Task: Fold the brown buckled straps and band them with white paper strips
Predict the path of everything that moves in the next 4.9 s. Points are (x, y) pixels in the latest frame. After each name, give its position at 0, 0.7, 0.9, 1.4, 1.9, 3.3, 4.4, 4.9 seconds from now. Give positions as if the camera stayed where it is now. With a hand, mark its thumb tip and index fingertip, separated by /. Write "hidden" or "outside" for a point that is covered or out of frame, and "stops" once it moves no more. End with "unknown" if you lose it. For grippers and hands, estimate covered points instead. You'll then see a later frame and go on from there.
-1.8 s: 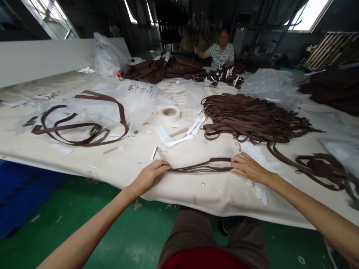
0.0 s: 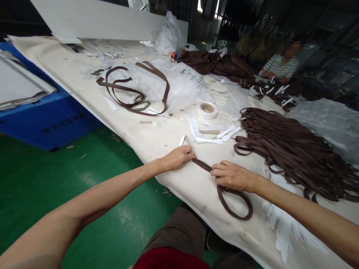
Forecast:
brown buckled strap: (222, 187) (200, 175) (209, 174) (217, 174) (218, 172) (269, 199) (244, 194) (243, 193)
white paper strip: hidden hidden hidden hidden (280, 196) (256, 200) (238, 198) (236, 195)
left hand: (192, 159)/(196, 160) (201, 166)/(203, 169) (204, 187)/(205, 168) (209, 173)/(209, 167) (211, 174)/(208, 168) (264, 205)/(255, 199) (229, 194)/(234, 190) (229, 192)/(233, 189)
right hand: (216, 183)/(220, 185) (216, 177)/(215, 180) (215, 175)/(215, 178) (228, 181)/(228, 180) (282, 204)/(284, 208) (258, 198)/(254, 207) (242, 196)/(238, 201) (241, 191)/(237, 193)

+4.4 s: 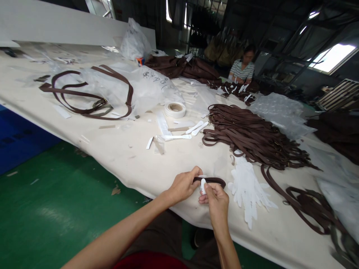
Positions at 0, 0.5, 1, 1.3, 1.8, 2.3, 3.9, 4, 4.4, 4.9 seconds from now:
brown buckled strap: (209, 180) (209, 180) (208, 179) (208, 177) (197, 181) (215, 182) (274, 214) (294, 216) (293, 107) hidden
white paper strip: (203, 185) (203, 183) (202, 178) (201, 178) (200, 185) (210, 175) (264, 209) (280, 206) (286, 98) hidden
brown buckled strap: (309, 208) (309, 208) (309, 208) (309, 208) (309, 208) (309, 208) (309, 208) (309, 208) (309, 208) (322, 187)
left hand: (197, 183)/(201, 179) (197, 182)/(200, 178) (195, 181)/(200, 178) (195, 181)/(200, 178) (197, 183)/(198, 179) (203, 178)/(205, 173) unknown
right hand: (205, 182)/(204, 188) (206, 178)/(204, 181) (206, 179)/(202, 180) (205, 180)/(201, 177) (203, 177)/(200, 181) (210, 162)/(210, 166) (260, 178)/(258, 191) (263, 174)/(263, 188) (305, 93)/(295, 97) unknown

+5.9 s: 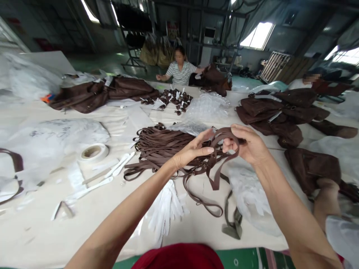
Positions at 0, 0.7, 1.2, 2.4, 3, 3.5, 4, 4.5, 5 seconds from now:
brown buckled strap: (220, 146) (198, 138) (81, 118) outside (125, 201) (134, 200) (104, 228) (95, 234) (87, 238)
left hand: (213, 150)/(216, 132) (160, 167)/(156, 166) outside outside outside outside outside outside outside
right hand: (232, 131)/(232, 137) (211, 125)/(208, 130) outside/(28, 120) unknown

